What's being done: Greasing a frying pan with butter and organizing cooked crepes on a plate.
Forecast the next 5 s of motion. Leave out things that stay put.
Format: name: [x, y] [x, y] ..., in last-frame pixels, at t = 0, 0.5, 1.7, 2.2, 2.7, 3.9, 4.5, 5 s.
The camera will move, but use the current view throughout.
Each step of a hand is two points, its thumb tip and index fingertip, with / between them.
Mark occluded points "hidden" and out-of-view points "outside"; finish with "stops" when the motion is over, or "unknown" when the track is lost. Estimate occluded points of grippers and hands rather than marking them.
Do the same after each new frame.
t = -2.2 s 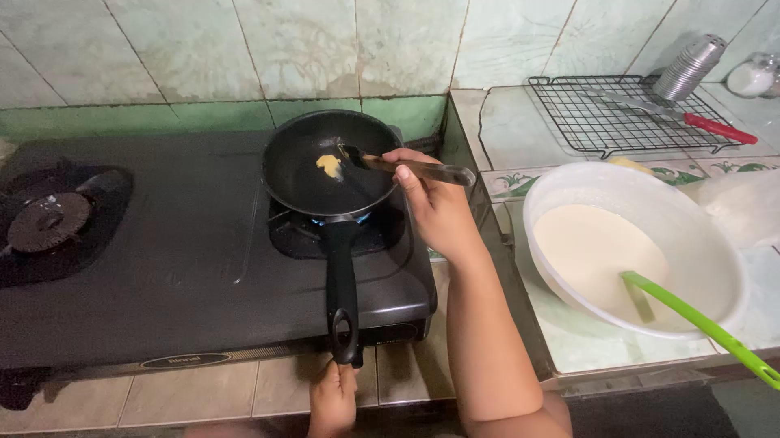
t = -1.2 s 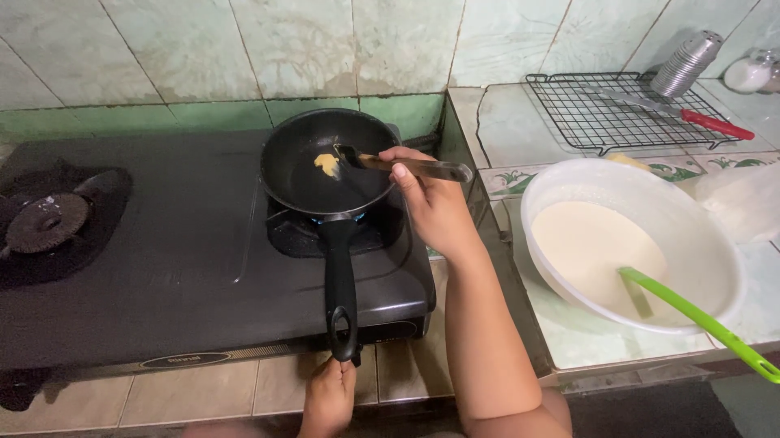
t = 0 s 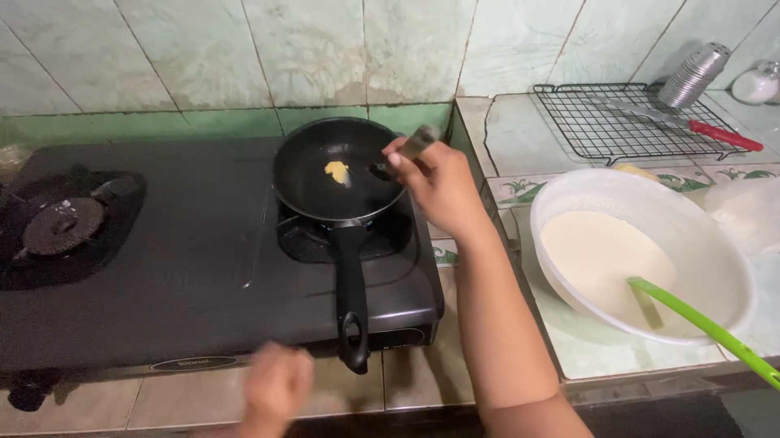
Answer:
wooden-handled pastry brush: [400, 156] [362, 165] [382, 175] [370, 163] [367, 172] [365, 167] [385, 149] [379, 175]
left hand: [304, 357]/[301, 361] [259, 183]/[247, 172] [388, 334]/[378, 307] stops
right hand: [392, 157]/[390, 153] [357, 164]/[357, 160] [391, 169]/[380, 174] [370, 161]/[363, 160] [361, 182]/[374, 187] [365, 165]/[356, 164] [388, 139]/[380, 144] [382, 177]/[383, 175]

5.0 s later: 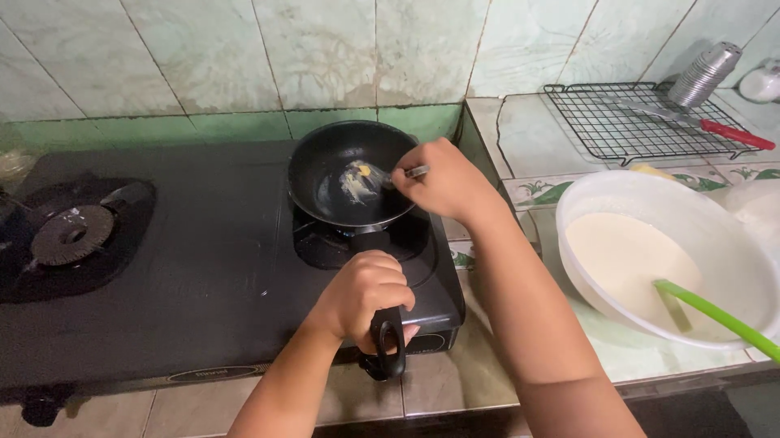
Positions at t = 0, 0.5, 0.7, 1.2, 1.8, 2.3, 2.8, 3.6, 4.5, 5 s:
wooden-handled pastry brush: [395, 175] [391, 151] [377, 172] [386, 199] [357, 181] [378, 162] [397, 158] [413, 183] [364, 166] [382, 176]
right hand: [398, 177]/[399, 175] [386, 137]/[387, 146] [365, 168]/[370, 170] [383, 205]/[373, 202] [349, 188]/[345, 181] [376, 160]/[372, 156] [395, 153]/[391, 153] [405, 180]/[404, 179] [364, 164]/[361, 163] [369, 165]/[366, 185]

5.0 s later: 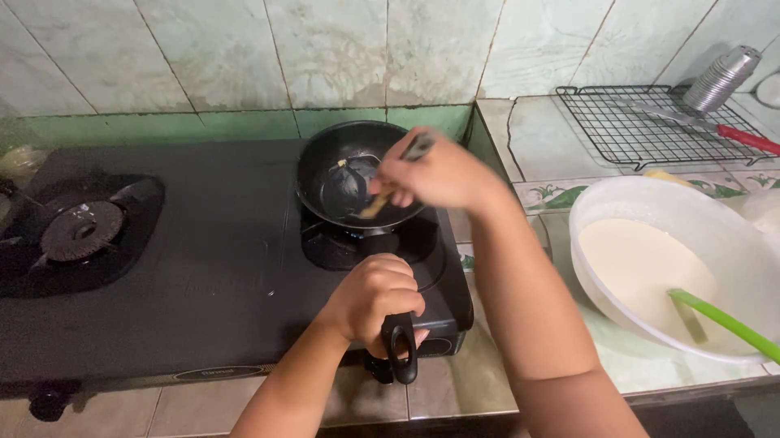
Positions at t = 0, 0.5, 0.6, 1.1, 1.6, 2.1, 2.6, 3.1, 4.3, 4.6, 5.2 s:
wooden-handled pastry brush: [394, 178] [403, 143] [405, 145] [390, 141] [384, 170] [390, 179] [414, 158] [390, 161] [415, 155] [385, 168] [390, 176]
right hand: [380, 167]/[377, 187] [397, 155]/[411, 151] [398, 150]/[398, 149] [387, 147]/[382, 145] [364, 152]/[382, 170] [381, 170]/[387, 181] [405, 143]/[407, 154] [386, 152]/[386, 158] [401, 141]/[408, 158] [378, 159]/[378, 170] [388, 173]/[389, 177]

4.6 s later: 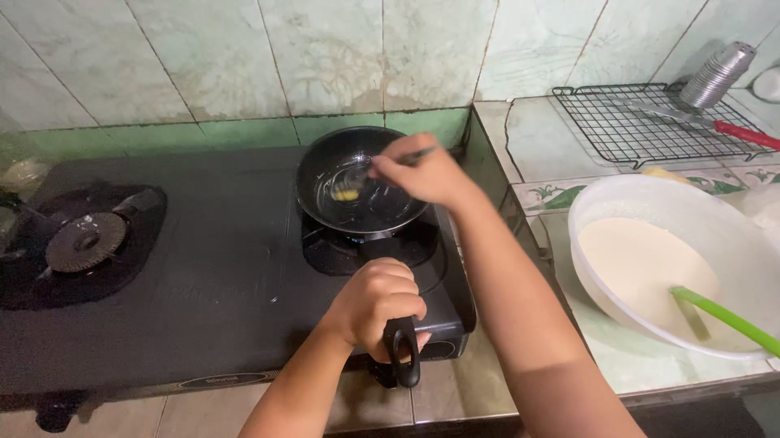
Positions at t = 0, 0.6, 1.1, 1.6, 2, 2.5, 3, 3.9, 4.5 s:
wooden-handled pastry brush: [383, 172] [388, 180] [418, 186] [477, 196] [465, 207] [469, 214] [690, 214] outside [771, 146]
white plastic bowl of batter: [678, 265] [678, 265] [678, 265] [678, 265] [678, 265] [678, 265] [678, 265] [684, 253] [710, 276]
left hand: [417, 337]/[405, 319] [420, 340]/[408, 320] [418, 341]/[407, 322] [418, 343]/[408, 324] [424, 340]/[416, 321] [394, 347]/[357, 329] [483, 342]/[472, 306] [566, 242]/[568, 184] [543, 174]/[546, 166]
right hand: [376, 163]/[376, 174] [386, 177]/[387, 180] [411, 179]/[409, 188] [511, 176]/[485, 189] [530, 206]/[483, 204] [532, 222]/[480, 218] outside/[744, 272] outside outside

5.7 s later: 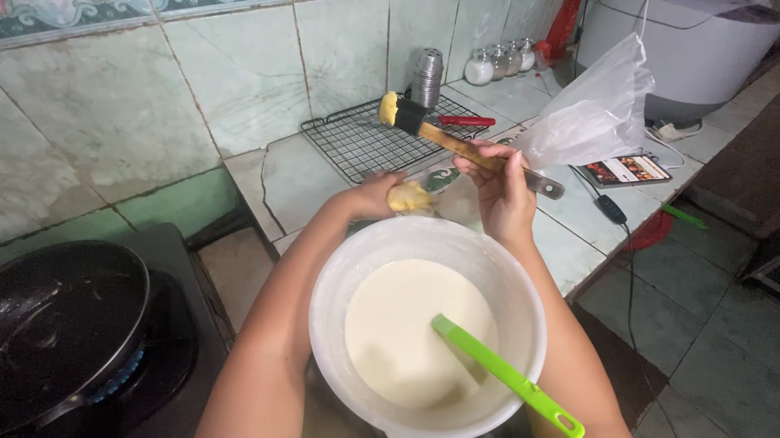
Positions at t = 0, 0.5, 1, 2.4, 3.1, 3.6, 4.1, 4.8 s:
wooden-handled pastry brush: [469, 150] [469, 153] [464, 154] [458, 161] [432, 178] [423, 195] [399, 206] [372, 235]
small plastic bag of butter: [411, 197] [388, 195] [355, 167] [351, 181] [356, 189] [357, 193] [355, 193] [351, 213]
left hand: [402, 223]/[408, 174] [379, 204]/[383, 184] [345, 184]/[346, 156] [335, 161]/[341, 161] [320, 180]/[343, 179] [325, 191]/[339, 189] [317, 209]/[327, 215] [395, 417]/[335, 354]
right hand: [520, 155]/[486, 154] [515, 154]/[479, 145] [515, 154]/[480, 148] [509, 158]/[476, 153] [475, 163]/[451, 168] [451, 183]/[436, 184] [420, 206]/[408, 198] [628, 189]/[590, 170]

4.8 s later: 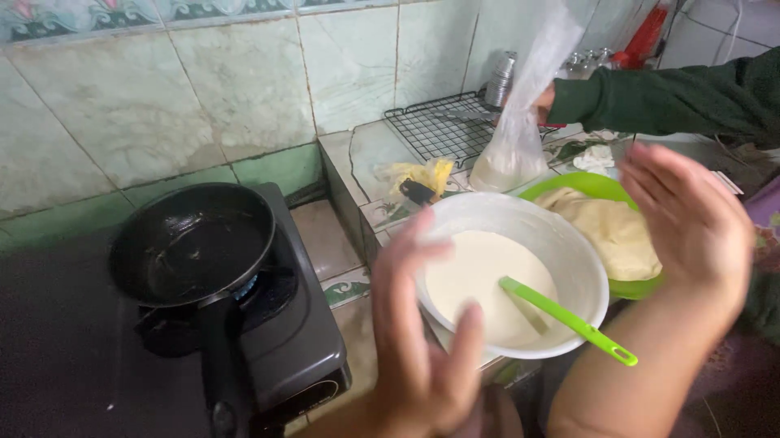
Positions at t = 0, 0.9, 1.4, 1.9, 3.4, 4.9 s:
black frying pan: [193, 249] [205, 251] [220, 246] [207, 231] [195, 216] [211, 248]
white plastic bowl of batter: [508, 275] [525, 266] [531, 270] stops
left hand: [472, 307]/[436, 244] [222, 335]/[263, 341] [240, 356]/[234, 373] [213, 381]/[196, 405] [228, 364]/[236, 366] [210, 375]/[231, 365]
right hand: [691, 177]/[653, 159] [635, 330]/[642, 290] [598, 332]/[617, 309] [607, 330]/[625, 306] [650, 179]/[644, 181] [514, 219]/[508, 219]

